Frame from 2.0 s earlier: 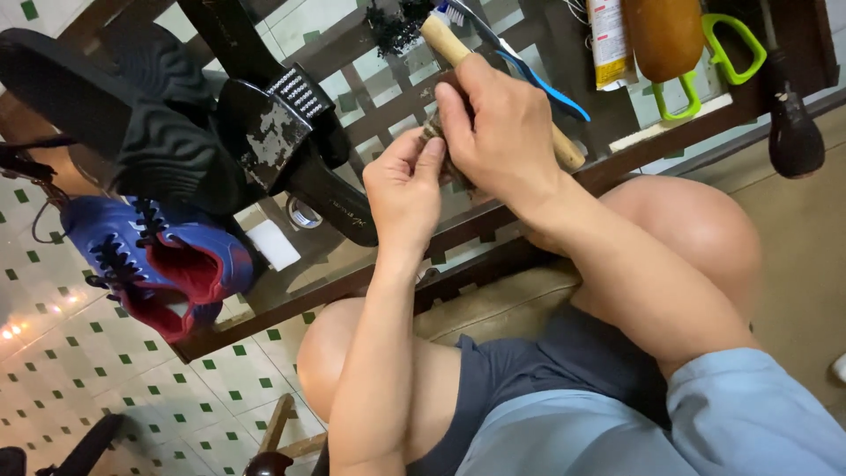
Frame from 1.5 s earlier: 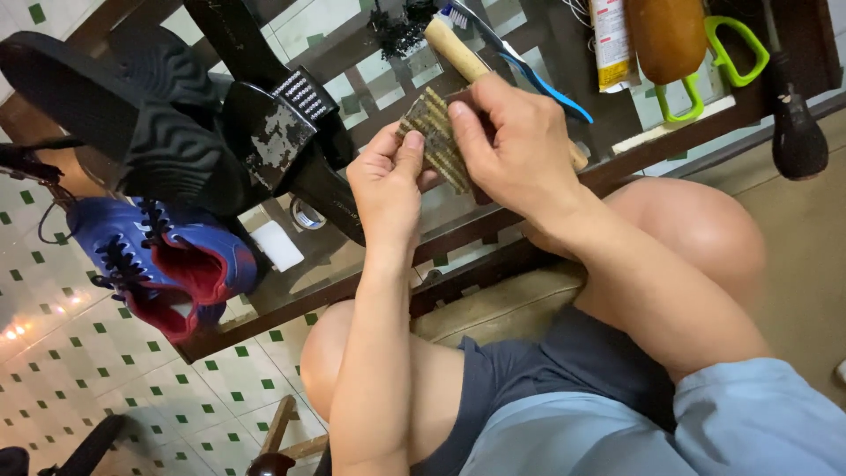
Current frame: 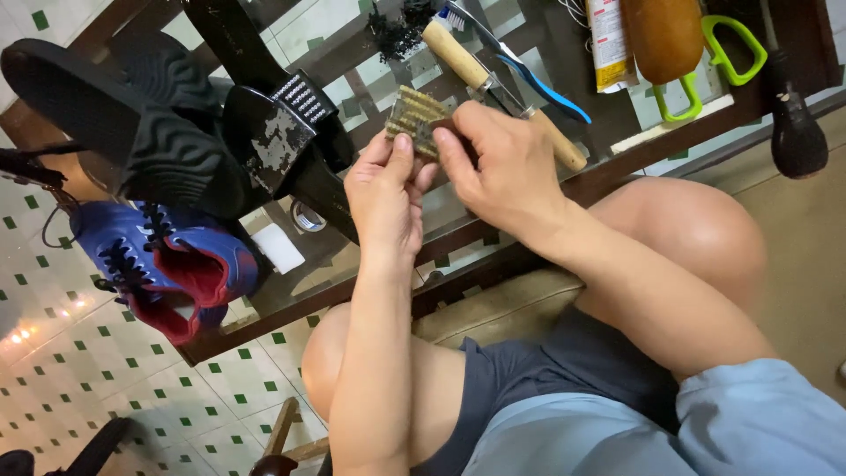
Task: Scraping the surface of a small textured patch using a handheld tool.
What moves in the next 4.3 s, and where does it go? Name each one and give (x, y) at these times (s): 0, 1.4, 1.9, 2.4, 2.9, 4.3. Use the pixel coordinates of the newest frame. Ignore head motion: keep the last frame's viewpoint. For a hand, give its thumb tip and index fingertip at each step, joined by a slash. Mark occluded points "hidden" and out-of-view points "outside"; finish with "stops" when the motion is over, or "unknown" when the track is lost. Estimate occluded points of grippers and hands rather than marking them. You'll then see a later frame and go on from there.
folded dark brown sandpaper: (455, 138) (477, 118) (451, 151) (464, 145) (457, 136) (448, 106)
left hand: (396, 141)/(400, 124) (413, 166)/(413, 150) (407, 146)/(394, 131) (402, 147)/(375, 136) (407, 152)/(377, 144) (420, 156)/(387, 158)
right hand: (437, 135)/(460, 155) (465, 77)/(459, 72) (436, 146)/(458, 171) (448, 134)/(470, 160) (448, 132)/(463, 143) (441, 106)/(448, 106)

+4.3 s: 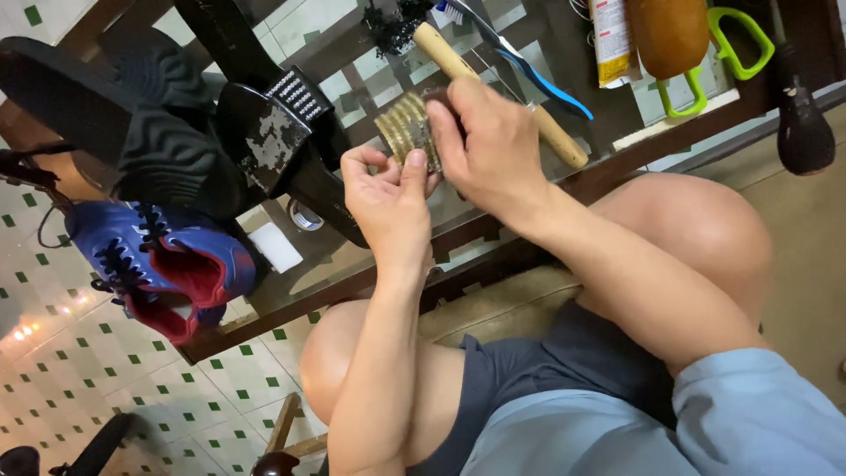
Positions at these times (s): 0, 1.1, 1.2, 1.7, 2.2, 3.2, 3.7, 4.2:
gold striped textured patch: (407, 130) (415, 134) (418, 133) (409, 123) (448, 107) (474, 80) (481, 77) (483, 75)
folded dark brown sandpaper: (446, 108) (451, 106) (460, 104) (471, 135) (482, 145) (506, 113) (514, 112) (517, 110)
left hand: (419, 158)/(385, 160) (427, 159)/(400, 162) (424, 161)/(391, 156) (419, 164)/(365, 113) (234, 140)/(175, 127) outside outside outside
right hand: (438, 108)/(446, 109) (436, 104)/(445, 99) (441, 95)/(460, 106) (464, 112)/(471, 120) (477, 102)/(480, 123) (508, 64)/(509, 83) (517, 64)/(513, 74) (521, 63)/(521, 78)

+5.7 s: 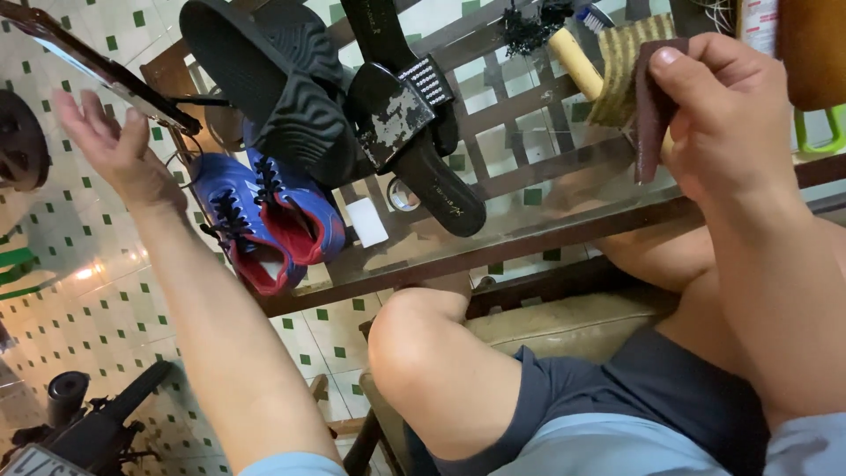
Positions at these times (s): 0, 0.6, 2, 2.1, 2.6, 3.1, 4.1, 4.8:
gold striped textured patch: (625, 69) (631, 65) (560, 116) (543, 112) (536, 143) (517, 146) (522, 146) (510, 130)
folded dark brown sandpaper: (652, 108) (657, 105) (591, 158) (582, 161) (608, 144) (581, 166) (599, 122) (584, 157)
left hand: (141, 120)/(59, 92) (149, 112)/(68, 66) (534, 130)/(535, 104) (530, 134)/(519, 97) (515, 143)/(532, 123) (495, 143)/(507, 126) (531, 155)/(528, 153) (522, 142)/(512, 131)
right hand: (672, 60)/(668, 75) (679, 59)/(674, 75) (585, 130)/(581, 145) (574, 143)/(578, 155) (607, 108)/(603, 119) (568, 149)/(580, 181) (579, 101)/(601, 134) (571, 147)/(581, 176)

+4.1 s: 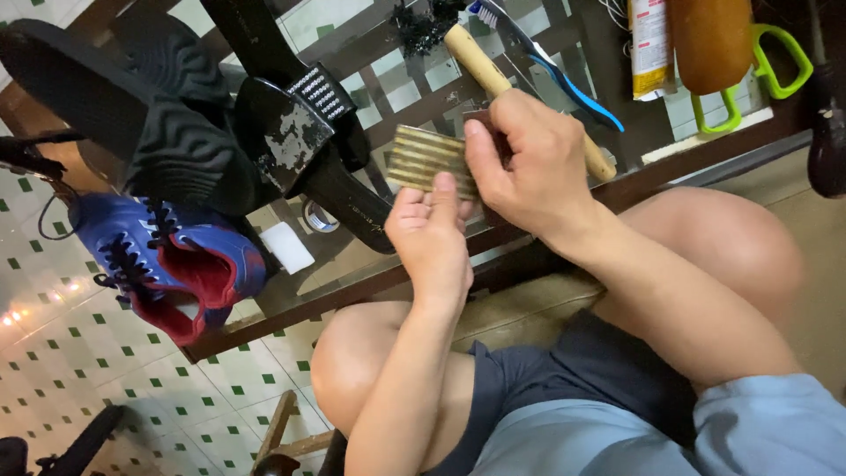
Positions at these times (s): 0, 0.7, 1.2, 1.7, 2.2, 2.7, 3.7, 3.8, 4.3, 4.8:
gold striped textured patch: (431, 161) (412, 150) (416, 158) (412, 150) (415, 149) (424, 152) (420, 149) stops
folded dark brown sandpaper: (492, 139) (483, 178) (481, 152) (480, 162) (476, 159) (483, 136) (487, 131) (496, 133) (485, 134) (490, 143)
left hand: (441, 170)/(439, 166) (425, 163)/(417, 149) (442, 169)/(431, 172) (424, 152)/(417, 154) (440, 158)/(431, 160) (450, 170)/(447, 165) (449, 151)/(444, 158) (439, 158)/(432, 162) stops
right hand: (467, 121)/(497, 150) (467, 171)/(486, 195) (461, 136)/(485, 165) (459, 152)/(486, 178) (453, 148)/(481, 166) (471, 122)/(486, 135) (464, 113)/(484, 142) (475, 118)/(490, 145) (469, 122)/(483, 132) (472, 132)/(487, 145)

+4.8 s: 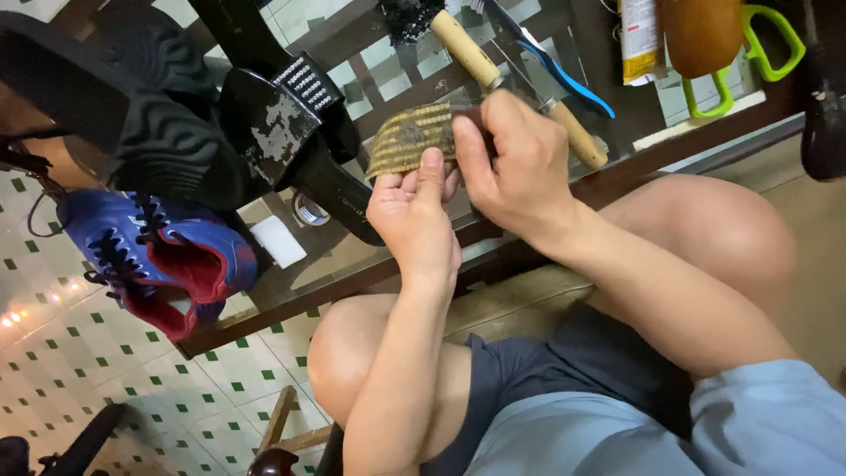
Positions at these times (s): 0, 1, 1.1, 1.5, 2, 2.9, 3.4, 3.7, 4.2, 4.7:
folded dark brown sandpaper: (481, 134) (483, 137) (476, 147) (497, 142) (479, 146) (481, 117) (481, 142) (486, 123) (479, 144) (495, 159)
left hand: (429, 155)/(425, 153) (431, 144)/(423, 146) (434, 144)/(425, 147) (428, 146)/(423, 140) (429, 157)/(424, 152) (450, 164)/(446, 156) (436, 156)/(427, 149) (442, 161)/(430, 149) (444, 160)/(437, 153) (432, 159)/(426, 151)
right hand: (463, 123)/(478, 136) (459, 123)/(479, 150) (456, 137)/(478, 158) (489, 111)/(488, 136) (463, 135)/(482, 150) (464, 103)/(469, 109) (463, 129)/(473, 140) (469, 113)/(473, 115) (463, 134)/(480, 142) (485, 110)/(485, 137)

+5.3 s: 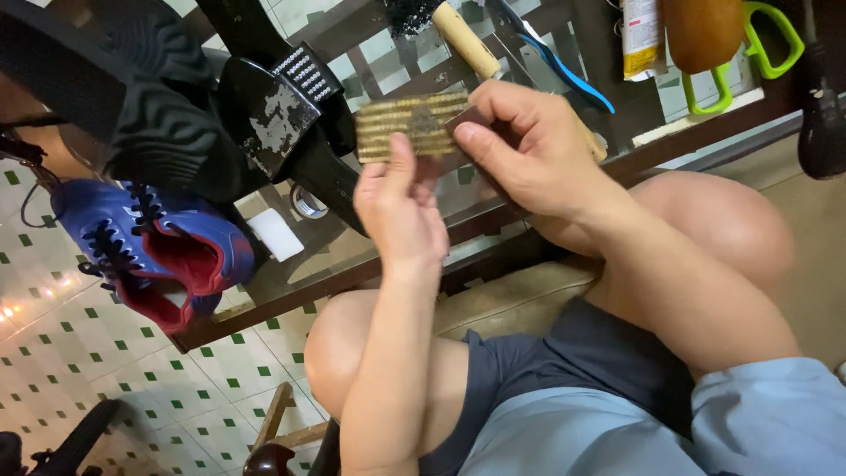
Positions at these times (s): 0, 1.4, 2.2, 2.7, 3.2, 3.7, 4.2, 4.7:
gold striped textured patch: (412, 127) (464, 175) (471, 180) (454, 179) (450, 184) (437, 200) (397, 141) (401, 143)
folded dark brown sandpaper: (481, 143) (490, 102) (482, 101) (484, 121) (486, 143) (488, 169) (462, 161) (479, 157)
left hand: (391, 144)/(404, 135) (449, 162)/(460, 138) (451, 167)/(465, 146) (432, 156)/(448, 140) (428, 161)/(444, 142) (429, 178)/(430, 156) (421, 151)/(411, 133) (430, 150)/(415, 131)
right hand: (463, 136)/(469, 145) (473, 94)/(488, 104) (465, 96)/(476, 99) (470, 130)/(469, 127) (457, 126)/(460, 125) (464, 160)/(468, 161) (457, 128)/(453, 149) (464, 125)/(470, 142)

